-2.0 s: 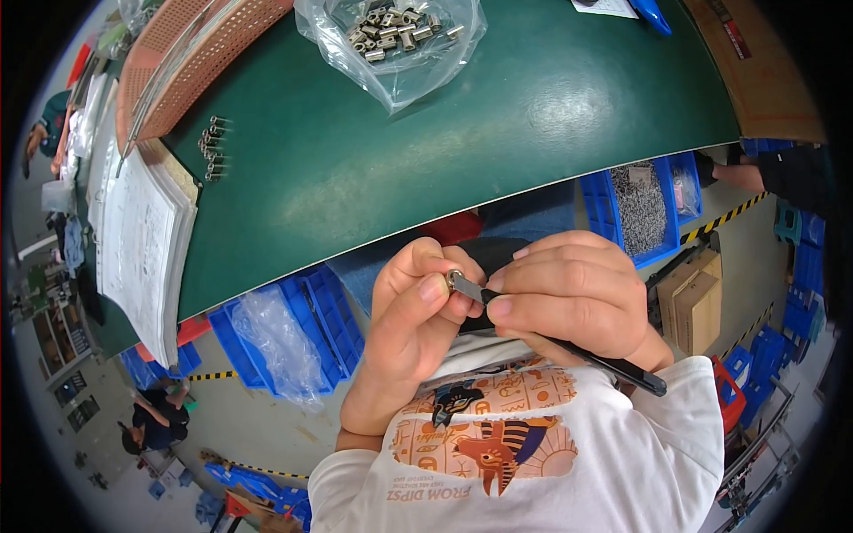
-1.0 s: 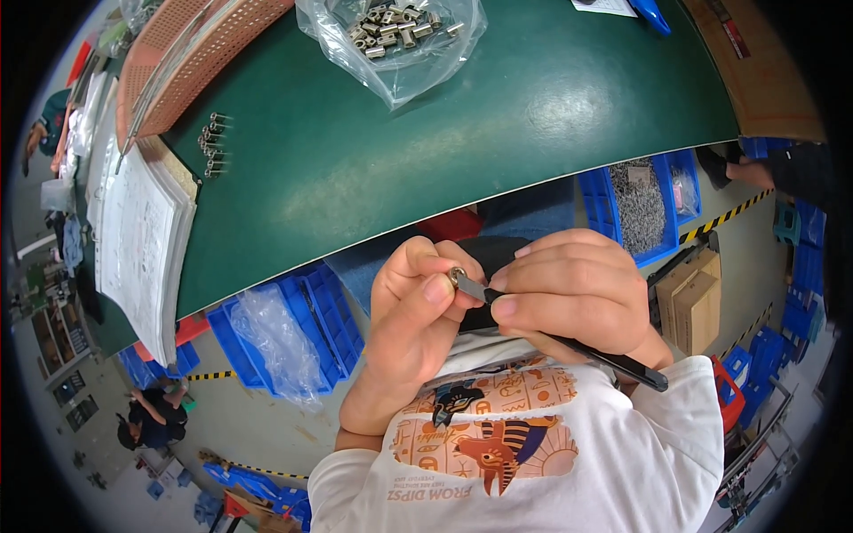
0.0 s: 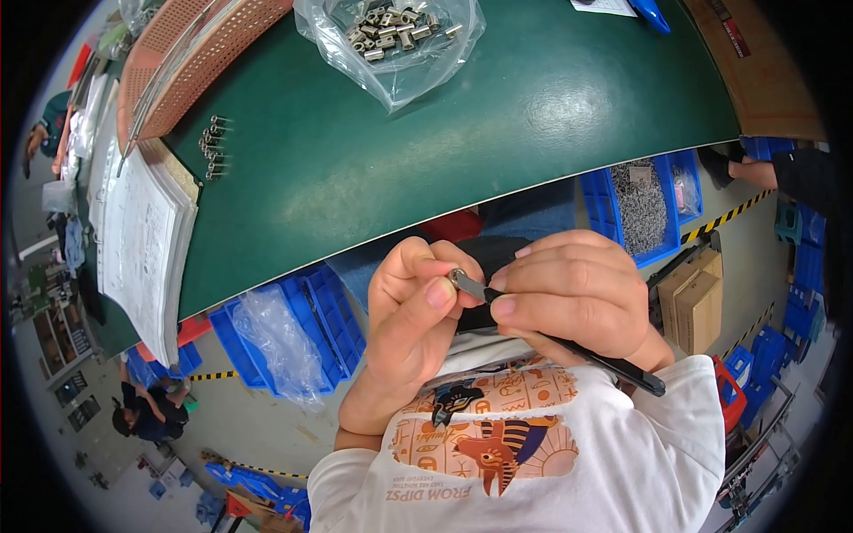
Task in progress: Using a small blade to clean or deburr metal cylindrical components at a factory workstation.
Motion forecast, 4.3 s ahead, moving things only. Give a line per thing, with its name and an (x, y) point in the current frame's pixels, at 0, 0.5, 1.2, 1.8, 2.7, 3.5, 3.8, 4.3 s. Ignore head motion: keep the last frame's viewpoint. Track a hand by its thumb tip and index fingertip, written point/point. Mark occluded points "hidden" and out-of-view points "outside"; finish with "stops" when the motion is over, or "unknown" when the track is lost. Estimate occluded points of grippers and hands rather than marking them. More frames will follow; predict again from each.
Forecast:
black utility knife: (553, 336) (549, 334) (547, 333) (549, 338) (525, 251) (489, 233) (472, 233) (455, 237)
small metal cylinder: (456, 277) (453, 274) (450, 272) (431, 252) (409, 229) (420, 226) (416, 229) (414, 231)
right hand: (494, 317)/(503, 307) (491, 316)/(498, 304) (488, 314)/(495, 304) (494, 321)/(499, 310) (555, 302)/(531, 159) (489, 247)/(493, 224) (471, 247)/(482, 230) (471, 252)/(467, 231)

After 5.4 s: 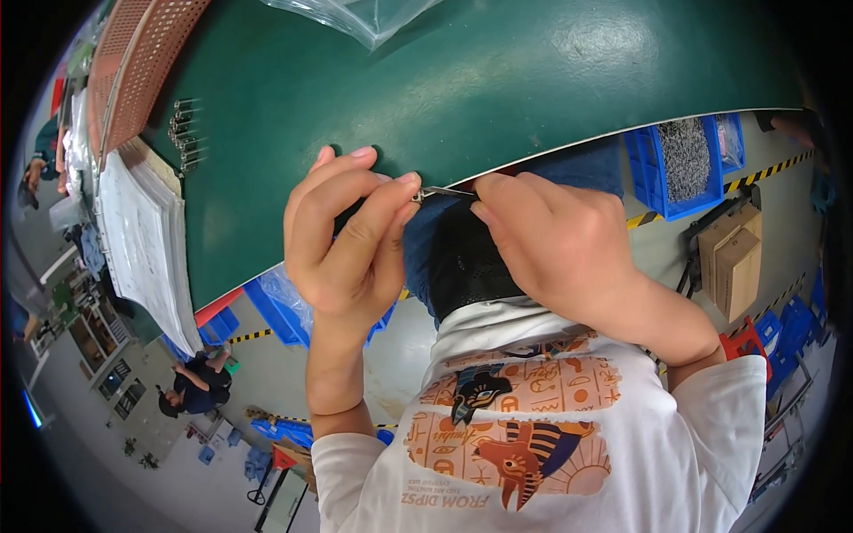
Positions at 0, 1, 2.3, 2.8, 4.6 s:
black utility knife: (467, 195) (470, 194) (469, 196) (463, 199) (459, 215)
right hand: (489, 209)/(500, 207) (490, 208)/(495, 198) (483, 210)/(510, 210) (482, 212)/(506, 210) (475, 224)/(485, 220)

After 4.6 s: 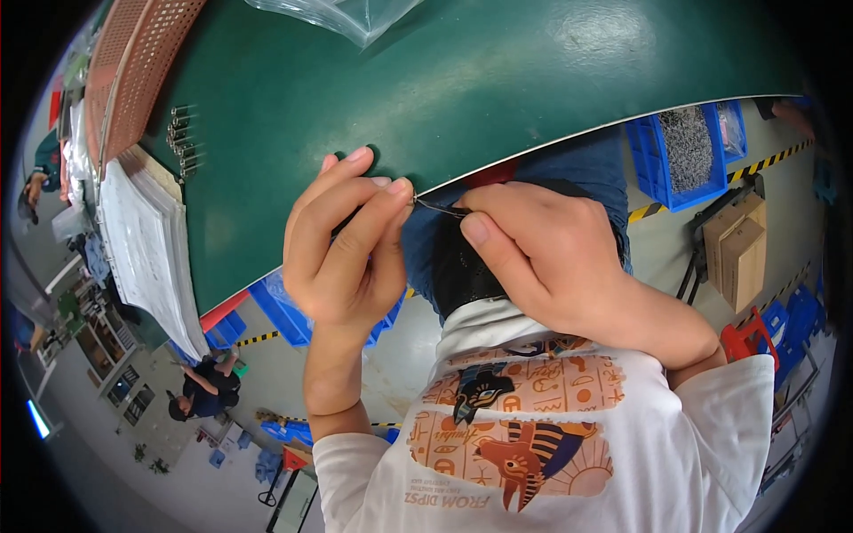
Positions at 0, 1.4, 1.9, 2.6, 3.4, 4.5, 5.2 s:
left hand: (405, 193)/(403, 184) (405, 197)/(406, 184) (408, 198)/(410, 185) (395, 195)/(407, 167) (402, 199)/(408, 185) (411, 201)/(402, 183) (408, 199)/(407, 177)
right hand: (476, 221)/(487, 217) (474, 223)/(488, 222) (467, 222)/(482, 220) (471, 218)/(470, 202) (469, 228)/(488, 219) (463, 214)/(500, 229) (469, 215)/(499, 210)

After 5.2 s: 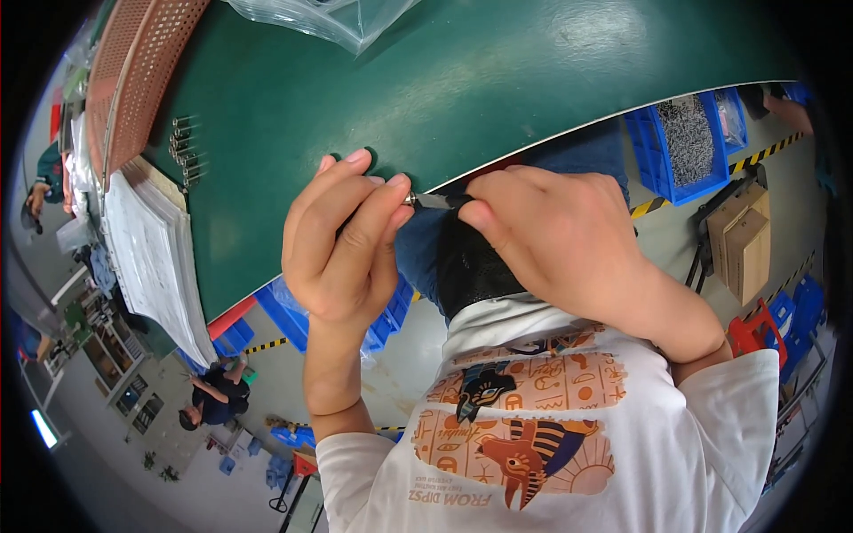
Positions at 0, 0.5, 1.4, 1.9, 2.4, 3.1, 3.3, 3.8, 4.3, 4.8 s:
black utility knife: (456, 203) (532, 200) (526, 235) (505, 237) (488, 237) (508, 255) stops
small metal cylinder: (409, 199) (420, 254) (457, 273) (465, 266) (457, 264) (455, 274) (459, 273) (452, 275) stops
left hand: (409, 200)/(406, 178) (426, 280)/(398, 242) (439, 292)/(446, 251) (452, 286)/(449, 249) (453, 277)/(437, 261) (460, 291)/(434, 277) (465, 296)/(435, 280) (465, 295)/(430, 288) (466, 292)/(432, 285) (450, 302)/(420, 289)
right hand: (470, 215)/(500, 209) (452, 252)/(489, 193) (540, 233)/(545, 222) (532, 227)/(530, 210) (520, 235)/(519, 222) (527, 261)/(520, 237) (528, 261)/(517, 229) (530, 265)/(517, 236) (528, 259)/(514, 233) (530, 259)/(512, 230)

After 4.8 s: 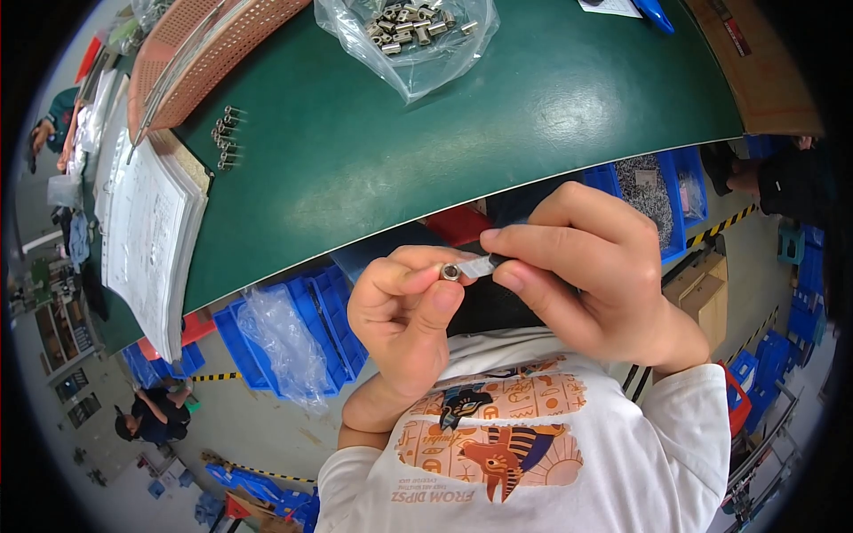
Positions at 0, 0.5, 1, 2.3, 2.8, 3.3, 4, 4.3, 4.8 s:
black utility knife: (496, 261) (494, 262) (498, 266) (500, 265) (502, 268) (499, 248) (506, 280) (510, 280) (542, 234)
small metal cylinder: (449, 272) (456, 272) (457, 272) (464, 273) (459, 271) (471, 277) (482, 292) (488, 300) (473, 283)
left hand: (448, 296)/(427, 281) (458, 291)/(438, 278) (453, 293)/(432, 278) (461, 292)/(443, 281) (457, 292)/(436, 278) (465, 293)/(448, 281) (476, 306)/(461, 292) (480, 315)/(464, 300) (454, 289)/(459, 283)
right hand: (512, 266)/(503, 237) (511, 267)/(500, 242) (513, 274)/(508, 249) (519, 270)/(514, 250) (517, 272)/(505, 247) (518, 253)/(509, 230) (535, 272)/(534, 256) (527, 289)/(537, 258) (548, 252)/(547, 217)

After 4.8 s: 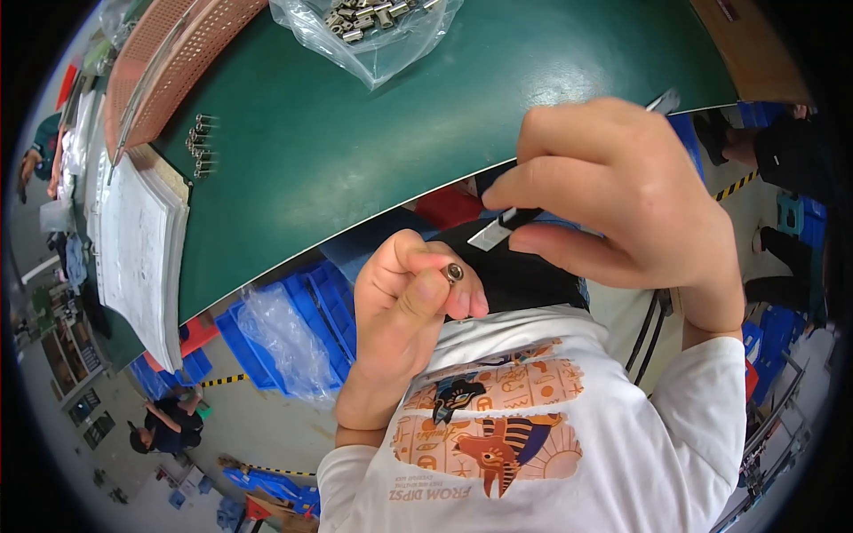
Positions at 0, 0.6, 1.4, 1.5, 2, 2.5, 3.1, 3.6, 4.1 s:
black utility knife: (524, 215) (494, 245) (480, 239) (486, 242) (473, 245) (466, 252) (537, 189) (549, 284) (537, 271)
small metal cylinder: (453, 272) (453, 268) (443, 273) (443, 270) (445, 266) (422, 261) (416, 244) (435, 249) (445, 267)
left hand: (433, 280)/(439, 272) (424, 270)/(433, 263) (432, 287)/(429, 273) (424, 282)/(425, 270) (422, 273)/(419, 272) (415, 282)/(404, 262) (391, 257)/(397, 234) (403, 263)/(420, 239) (451, 261)/(424, 271)
right hand: (532, 233)/(527, 197) (514, 247)/(515, 222) (509, 248)/(533, 230) (512, 234)/(534, 218) (500, 247)/(512, 220) (503, 259)/(463, 209) (566, 173)/(526, 114) (515, 273)/(501, 244) (482, 255)/(458, 241)

